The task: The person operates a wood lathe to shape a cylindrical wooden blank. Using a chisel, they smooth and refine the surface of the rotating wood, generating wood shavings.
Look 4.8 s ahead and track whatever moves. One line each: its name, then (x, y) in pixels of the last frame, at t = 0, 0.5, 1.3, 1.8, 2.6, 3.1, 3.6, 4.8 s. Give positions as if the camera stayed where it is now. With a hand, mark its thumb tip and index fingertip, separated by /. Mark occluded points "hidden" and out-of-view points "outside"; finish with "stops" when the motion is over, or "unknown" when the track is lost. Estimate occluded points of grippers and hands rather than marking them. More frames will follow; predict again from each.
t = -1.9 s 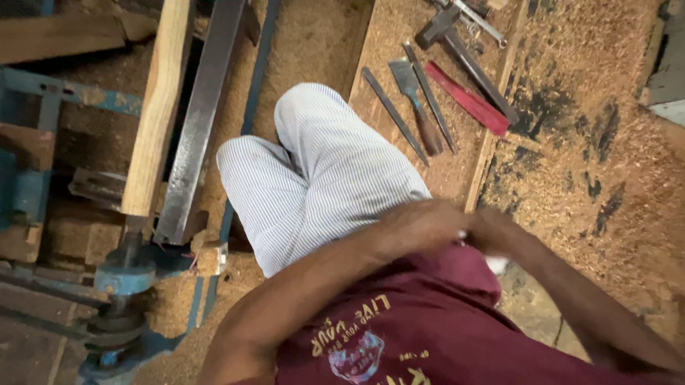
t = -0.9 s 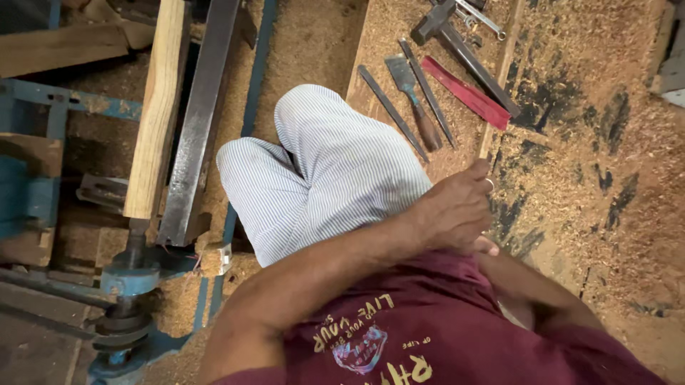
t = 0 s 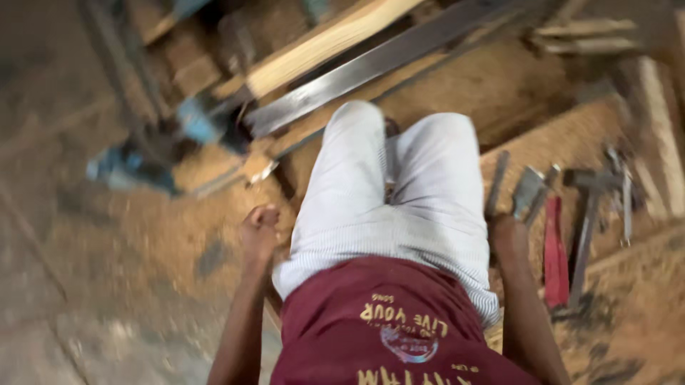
long dark steel chisel: (493, 198) (509, 223) (511, 223) (462, 213) (456, 204) (460, 209) (481, 124) (465, 110)
long pale wooden blank: (337, 38) (337, 38) (337, 38) (337, 38) (343, 72) (354, 59) stops
left hand: (271, 209)/(277, 213) (251, 175)/(276, 179) (245, 194)/(282, 185) (242, 195)/(280, 184) (301, 69)/(292, 79) (449, 203)/(446, 168) (484, 147)/(477, 167) (437, 96)/(454, 71)
right hand: (489, 220)/(492, 222) (513, 231)/(517, 237) (514, 237)/(508, 247) (470, 237)/(467, 243) (459, 230)/(455, 232) (466, 228)/(468, 221) (453, 183)/(448, 175) (469, 137)/(462, 122)

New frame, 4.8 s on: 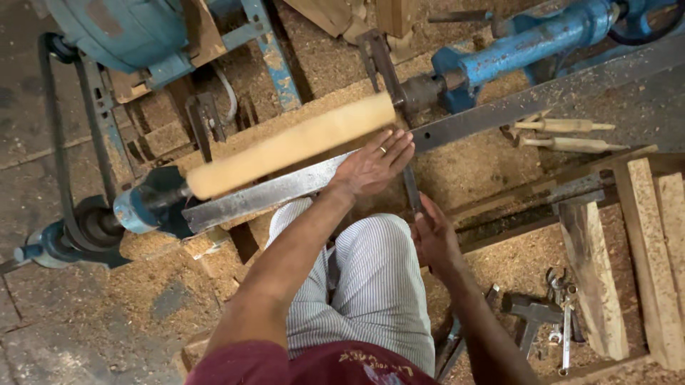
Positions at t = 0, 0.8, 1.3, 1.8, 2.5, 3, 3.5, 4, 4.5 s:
long dark steel chisel: (412, 192) (408, 201) (385, 208) (352, 217) (318, 224) (302, 229) (295, 233) (289, 230) (288, 223)
left hand: (391, 169)/(410, 146) (387, 170)/(401, 149) (365, 177)/(376, 157) (330, 187)/(339, 167) (293, 196)/(302, 177) (276, 200)/(283, 181) (264, 203)/(267, 185) (253, 207)/(254, 190) (251, 201)/(251, 188)
right hand: (417, 216)/(415, 196) (411, 218)/(411, 198) (388, 228)/(390, 204) (354, 236)/(354, 213) (319, 243)/(325, 221) (303, 246)/(310, 224) (296, 250)/(304, 224) (298, 244)/(300, 219) (299, 236)/(299, 213)

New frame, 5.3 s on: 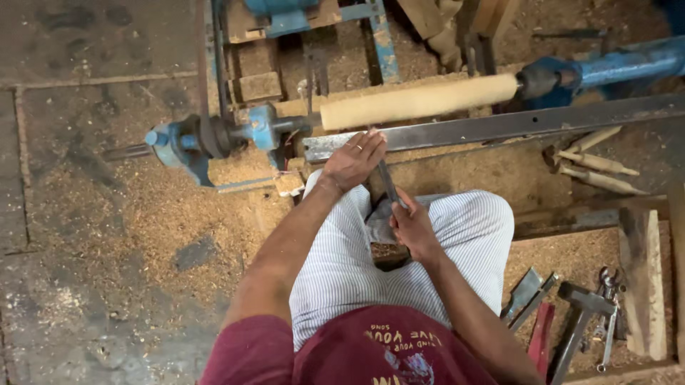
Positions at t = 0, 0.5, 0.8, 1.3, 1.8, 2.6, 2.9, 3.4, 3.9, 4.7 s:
long dark steel chisel: (392, 192) (418, 191) (431, 191) (442, 191) (455, 187) (466, 184) (465, 184) (462, 184) (438, 172) (448, 170)
left hand: (372, 160)/(382, 143) (406, 160)/(418, 143) (418, 162)/(431, 143) (429, 164)/(445, 145) (444, 159)/(462, 141) (456, 155)/(475, 139) (452, 157)/(474, 139) (448, 176)/(452, 163) (430, 196)/(434, 178) (428, 183)/(430, 185)
right hand: (395, 205)/(395, 187) (420, 207)/(421, 190) (434, 207)/(430, 190) (445, 208)/(443, 192) (458, 206)/(454, 190) (466, 202)/(465, 187) (465, 200)/(463, 184) (456, 197)/(468, 185) (441, 198)/(435, 189) (486, 203)/(507, 184)

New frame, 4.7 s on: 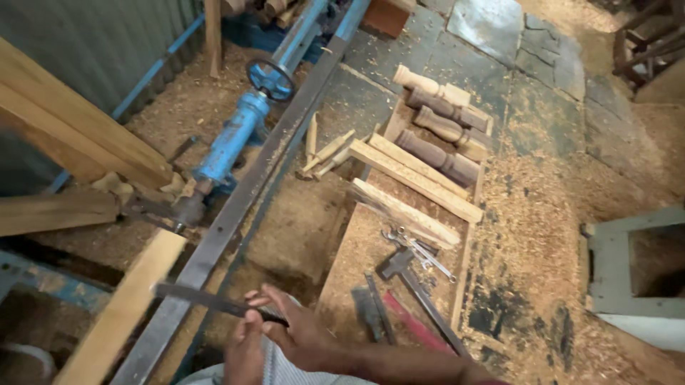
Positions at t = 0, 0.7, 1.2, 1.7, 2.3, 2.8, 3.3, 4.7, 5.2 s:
long dark steel chisel: (236, 308) (292, 277) (287, 269) (282, 266) (298, 260) (298, 275) (291, 268) (259, 334) (248, 360)
left hand: (251, 312)/(260, 300) (264, 270)/(262, 245) (260, 264)/(256, 241) (251, 273)/(245, 247) (296, 263)/(300, 264) (261, 268)/(260, 241) (258, 265)/(255, 239) (222, 334)/(212, 313) (208, 362)/(199, 343)
right hand: (266, 326)/(262, 290) (299, 282)/(290, 266) (297, 274)/(287, 265) (293, 273)/(287, 268) (314, 274)/(301, 252) (313, 278)/(311, 285) (301, 276)/(293, 260) (271, 349)/(256, 331) (260, 375)/(249, 353)

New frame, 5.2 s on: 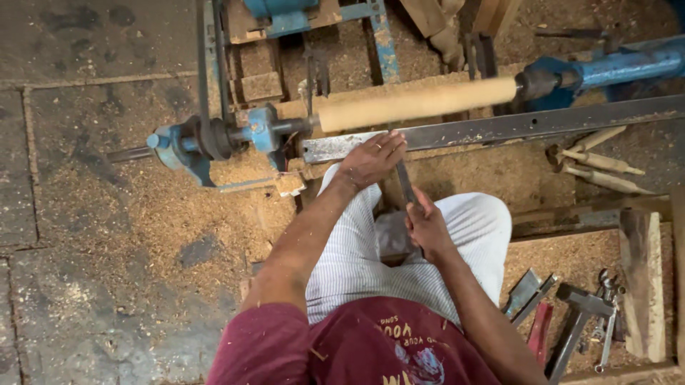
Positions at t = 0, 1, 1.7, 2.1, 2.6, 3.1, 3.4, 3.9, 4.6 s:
long dark steel chisel: (408, 190) (394, 197) (376, 188) (375, 185) (369, 202) (371, 206) (377, 195) (386, 183) (382, 202)
left hand: (389, 161)/(401, 145) (367, 155)/(384, 141) (349, 163)/(362, 148) (347, 163)/(357, 146) (355, 170)/(376, 153) (352, 170)/(365, 154) (352, 167)/(363, 153) (354, 163)/(359, 148) (370, 165)/(387, 150)
right hand: (408, 205)/(408, 188) (392, 208)/(393, 188) (381, 208)/(381, 188) (389, 200)/(385, 183) (366, 218)/(372, 200) (371, 220)/(373, 199) (383, 213)/(382, 193) (395, 198)/(391, 179) (380, 211)/(385, 193)

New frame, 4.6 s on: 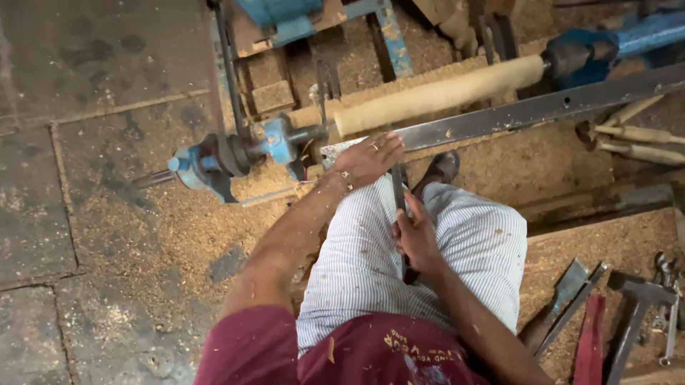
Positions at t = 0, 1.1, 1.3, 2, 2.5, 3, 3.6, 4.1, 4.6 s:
long dark steel chisel: (399, 201) (401, 194) (402, 197) (422, 185) (406, 195) (420, 187) (411, 194) (426, 189) (432, 183)
left hand: (384, 164)/(401, 147) (383, 160)/(399, 145) (390, 159)/(409, 143) (391, 161)/(401, 143) (397, 158)/(417, 140) (392, 161)/(406, 142) (403, 161)/(420, 143) stops
right hand: (398, 212)/(402, 192) (401, 209)/(404, 192) (399, 209)/(405, 190) (432, 204)/(426, 182) (404, 208)/(411, 190) (428, 207)/(427, 187) (410, 210)/(416, 192) (430, 208)/(429, 188) (440, 201)/(436, 182)

